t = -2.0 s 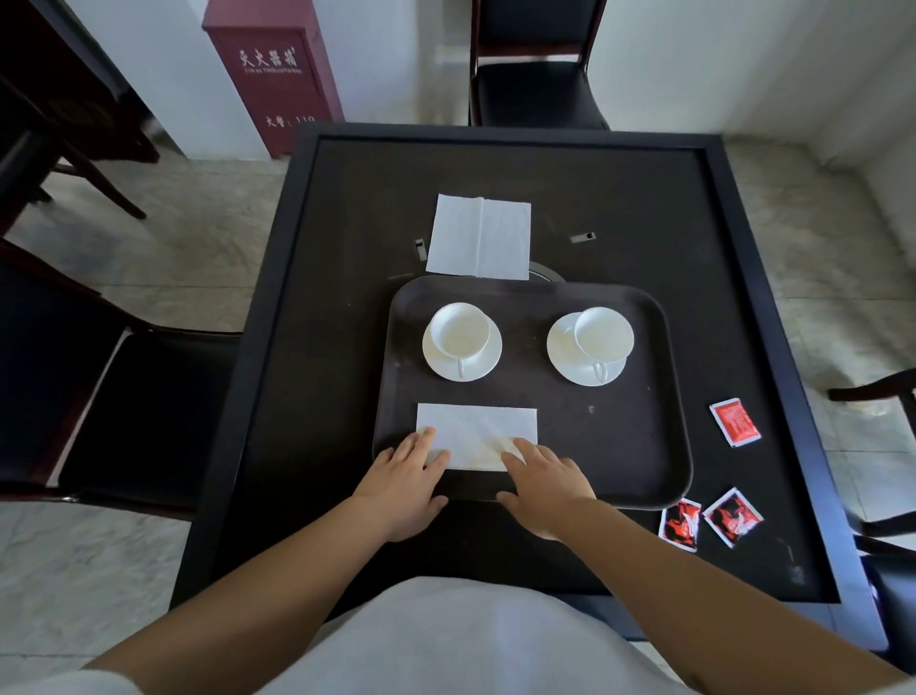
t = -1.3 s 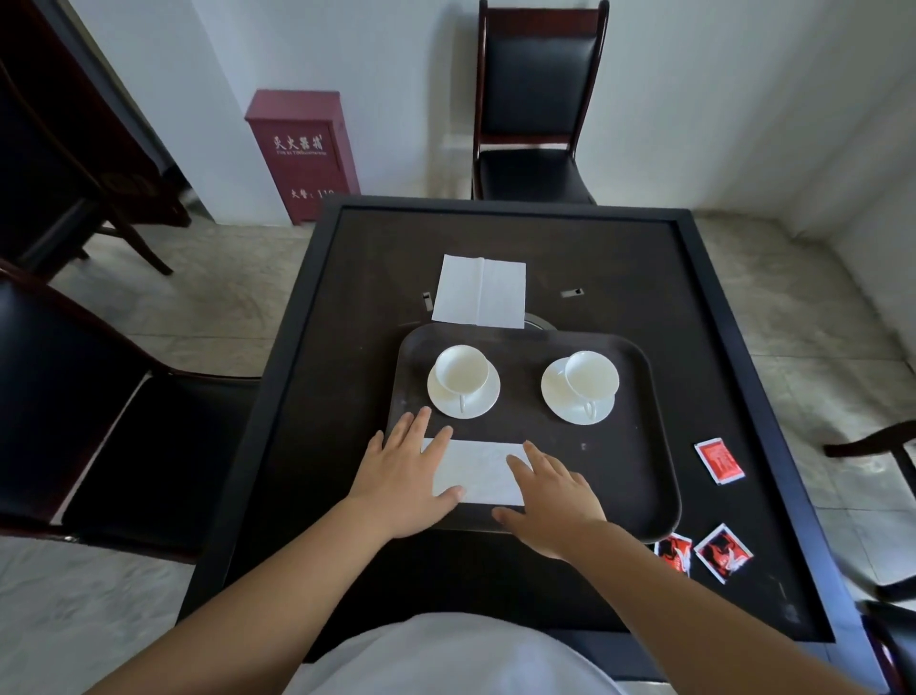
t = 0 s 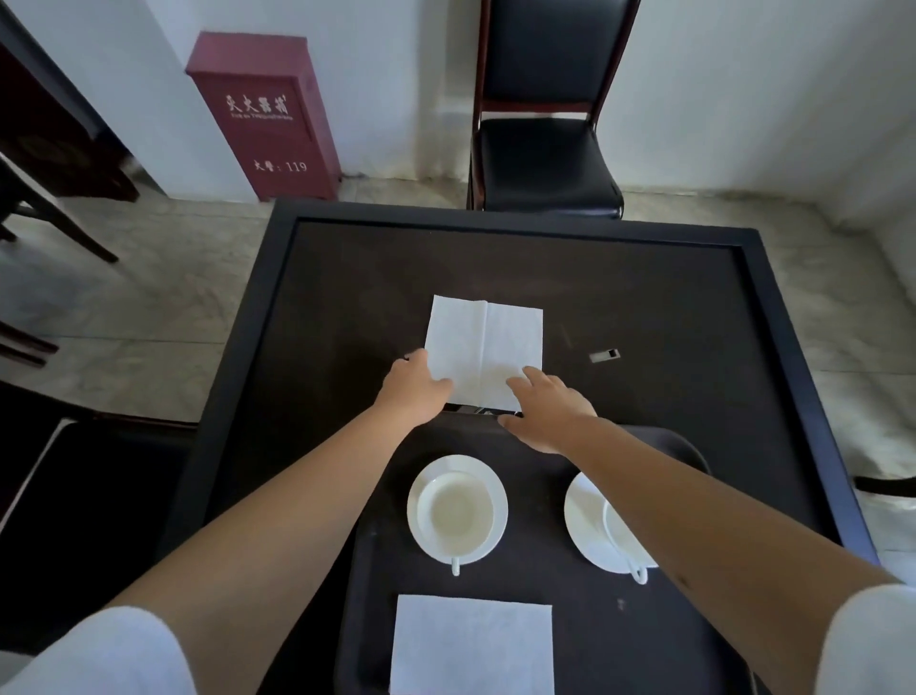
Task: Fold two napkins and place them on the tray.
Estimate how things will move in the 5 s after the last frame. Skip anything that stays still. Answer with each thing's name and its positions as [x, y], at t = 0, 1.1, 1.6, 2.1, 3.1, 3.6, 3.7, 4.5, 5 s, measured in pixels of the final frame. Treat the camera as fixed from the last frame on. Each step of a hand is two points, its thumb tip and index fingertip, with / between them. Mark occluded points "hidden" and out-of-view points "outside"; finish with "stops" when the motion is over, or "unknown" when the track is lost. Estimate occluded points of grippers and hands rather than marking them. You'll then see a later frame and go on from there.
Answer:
white paper napkin: [484, 351] [487, 342] [495, 355] [494, 362] [498, 500] outside outside [475, 679] [472, 649]
left hand: [445, 381]/[429, 365] [453, 334]/[458, 335] [485, 371]/[478, 353] [462, 365]/[463, 366] [426, 464]/[432, 460] [398, 684]/[408, 661] outside/[404, 686] [403, 655]/[404, 671] [391, 633]/[395, 629]
right hand: [501, 414]/[510, 383] [491, 375]/[505, 344] [505, 366]/[502, 348] [509, 358]/[507, 331] [560, 487]/[543, 466] [559, 672]/[551, 683] [562, 689]/outside [550, 661]/[545, 674] [542, 634]/[542, 632]

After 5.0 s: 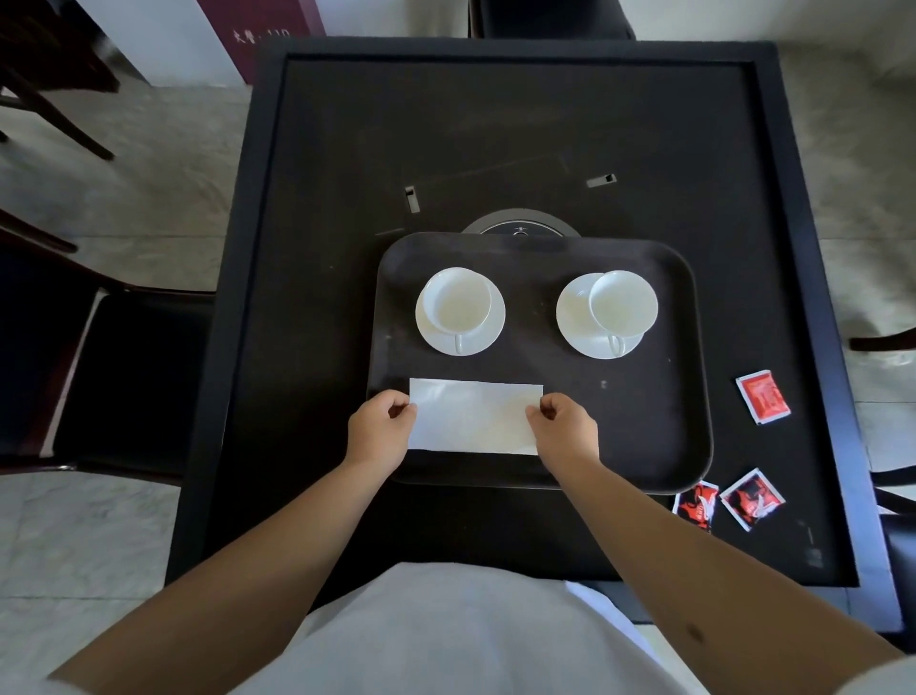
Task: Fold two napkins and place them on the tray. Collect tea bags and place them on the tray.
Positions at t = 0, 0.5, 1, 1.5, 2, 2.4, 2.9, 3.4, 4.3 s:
left hand: [407, 405]/[411, 404] [409, 407]/[409, 402] [418, 423]/[408, 397] [423, 453]/[429, 415] [431, 476]/[427, 416] [415, 504]/[411, 435] [453, 532]/[459, 466] [582, 573]/[594, 513] [690, 521]/[723, 499]
right hand: [534, 404]/[534, 406] [541, 406]/[541, 404] [543, 421]/[549, 407] [527, 447]/[529, 415] [514, 478]/[533, 419] [480, 528]/[505, 454] [518, 555]/[553, 496] [648, 595]/[669, 548] [730, 583]/[725, 538]

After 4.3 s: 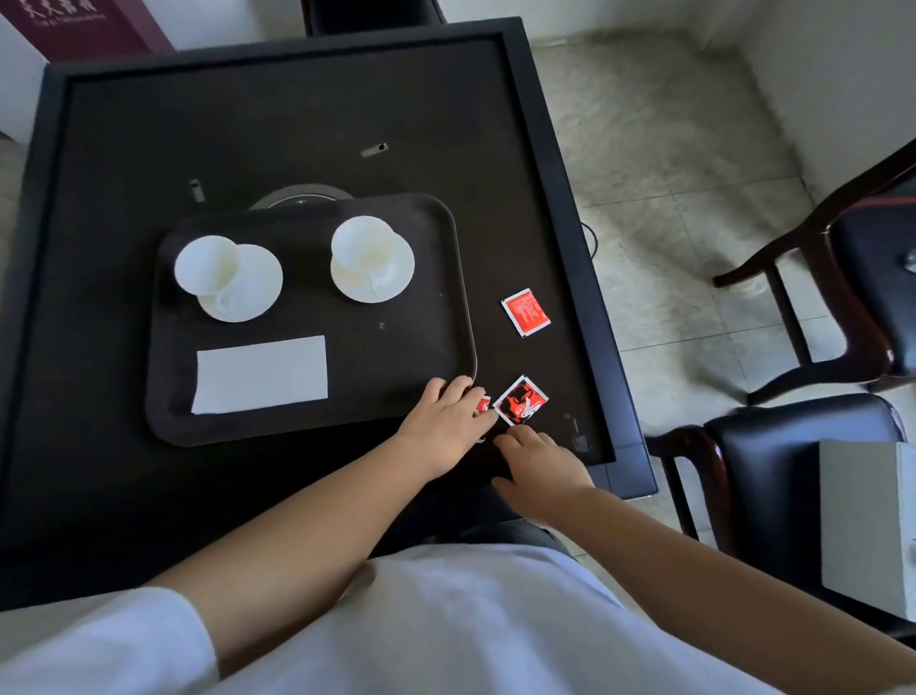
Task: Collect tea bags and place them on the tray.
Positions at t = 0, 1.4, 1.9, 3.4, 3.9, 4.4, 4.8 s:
red and black tea bag: [481, 407] [424, 421] [426, 415] [425, 431] hidden hidden hidden
red and black tea bag: [521, 401] [521, 401] [512, 403] [425, 406] [429, 402] [432, 395] [420, 395]
left hand: [458, 429]/[489, 405] [414, 422]/[411, 420] [415, 418]/[410, 420] [410, 413]/[415, 393] [418, 404]/[419, 391] [423, 396]/[422, 386] [409, 393]/[408, 382]
right hand: [492, 476]/[496, 440] [437, 407]/[434, 404] [508, 384]/[517, 373] [426, 390]/[431, 365] [436, 390]/[433, 396] [458, 355]/[456, 365] [529, 305]/[545, 310]

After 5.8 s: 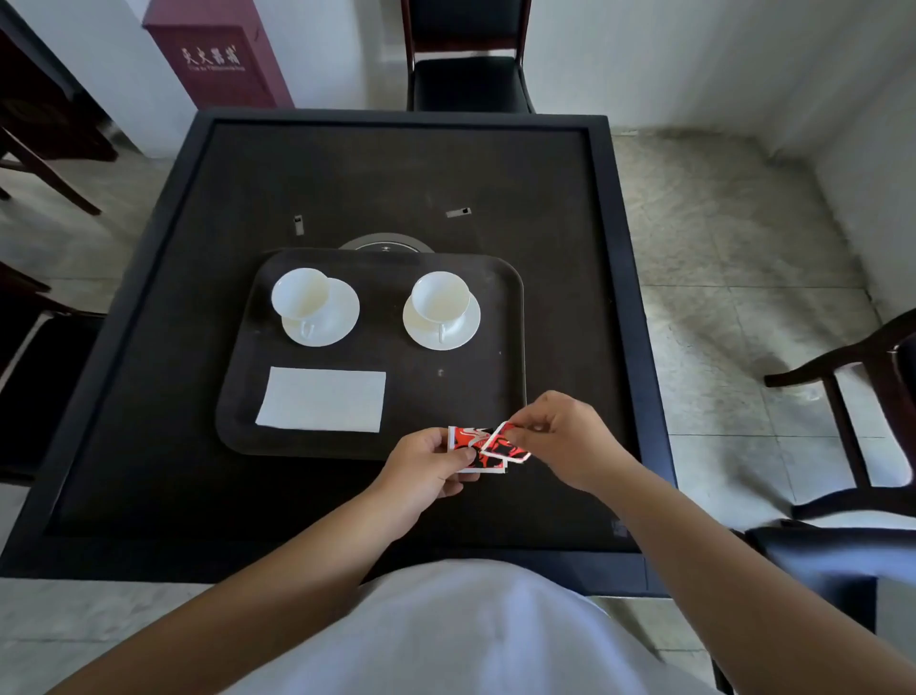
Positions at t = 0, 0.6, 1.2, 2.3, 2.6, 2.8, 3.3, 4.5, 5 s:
red and black tea bag: [507, 444] [486, 454] [479, 449] [459, 436] [455, 425] [450, 419] stops
left hand: [472, 450]/[476, 439] [473, 455]/[475, 445] [460, 452]/[467, 434] [446, 433]/[449, 421] [432, 420]/[435, 409] [422, 415]/[423, 410] [427, 412]/[428, 404] [421, 408]/[421, 404] [431, 436]/[411, 389]
right hand: [505, 428]/[498, 430] [492, 430]/[496, 401] [496, 449]/[496, 445] [468, 436]/[472, 425] [465, 425]/[469, 412] [459, 418]/[462, 406] [459, 411]/[468, 401] [462, 409]/[473, 404] [457, 436]/[477, 408]

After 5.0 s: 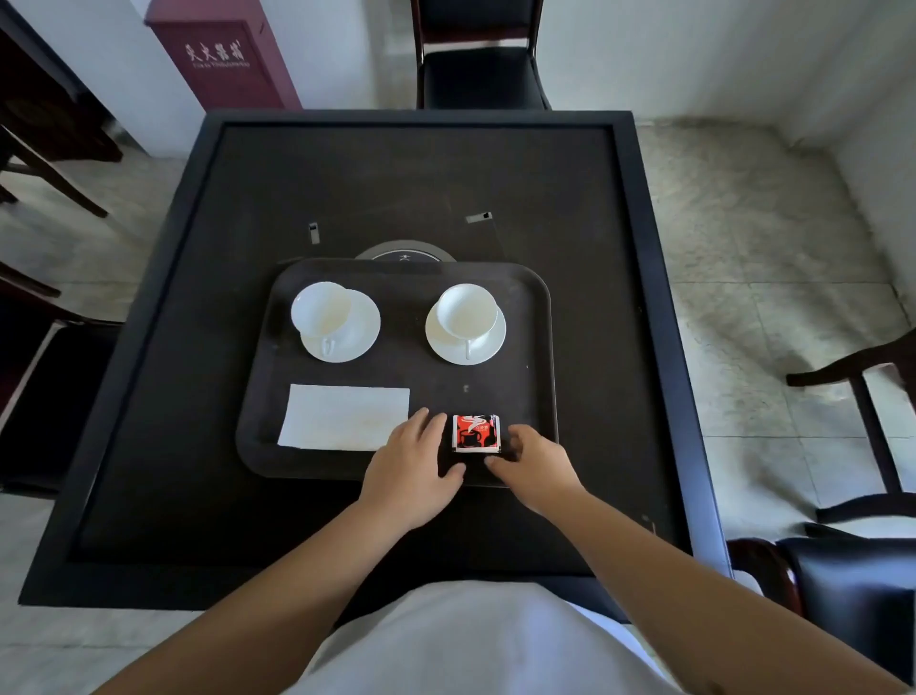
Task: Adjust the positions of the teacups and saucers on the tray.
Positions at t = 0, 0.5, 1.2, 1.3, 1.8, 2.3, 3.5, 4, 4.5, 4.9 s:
left hand: [462, 459]/[439, 408] [437, 490]/[410, 413] [285, 406]/[271, 348] [274, 389]/[265, 334] [299, 331]/[293, 285] [310, 331]/[310, 292] [302, 328]/[302, 317] [303, 323]/[308, 303] stops
right hand: [488, 459]/[506, 426] [466, 502]/[495, 420] [344, 433]/[374, 372] [330, 412]/[359, 354] [326, 341]/[342, 291] [331, 339]/[327, 274] [357, 308]/[352, 295] [358, 315]/[358, 305] stops

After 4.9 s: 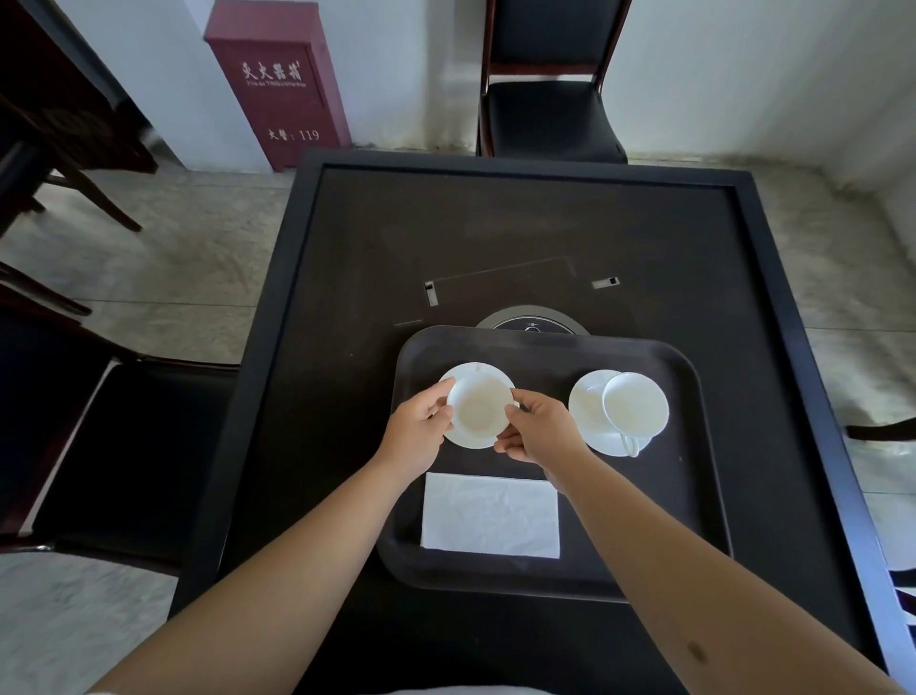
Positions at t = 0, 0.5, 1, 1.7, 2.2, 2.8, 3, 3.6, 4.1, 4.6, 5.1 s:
left hand: [449, 404]/[449, 377] [469, 474]/[443, 407] [491, 582]/[467, 493] [622, 586]/[596, 499] [646, 457]/[622, 410] [610, 428]/[599, 407] [594, 416]/[596, 397] [607, 408]/[610, 367] [605, 421]/[602, 401] [605, 409]/[605, 390] [610, 412]/[611, 391]
right hand: [508, 408]/[503, 395] [500, 473]/[532, 417] [513, 583]/[551, 491] [654, 583]/[668, 516] [679, 449]/[677, 401] [658, 386]/[633, 381] [664, 393]/[640, 379] [662, 389]/[652, 363] [669, 409]/[657, 390] [664, 413]/[653, 399] [664, 414]/[661, 405]

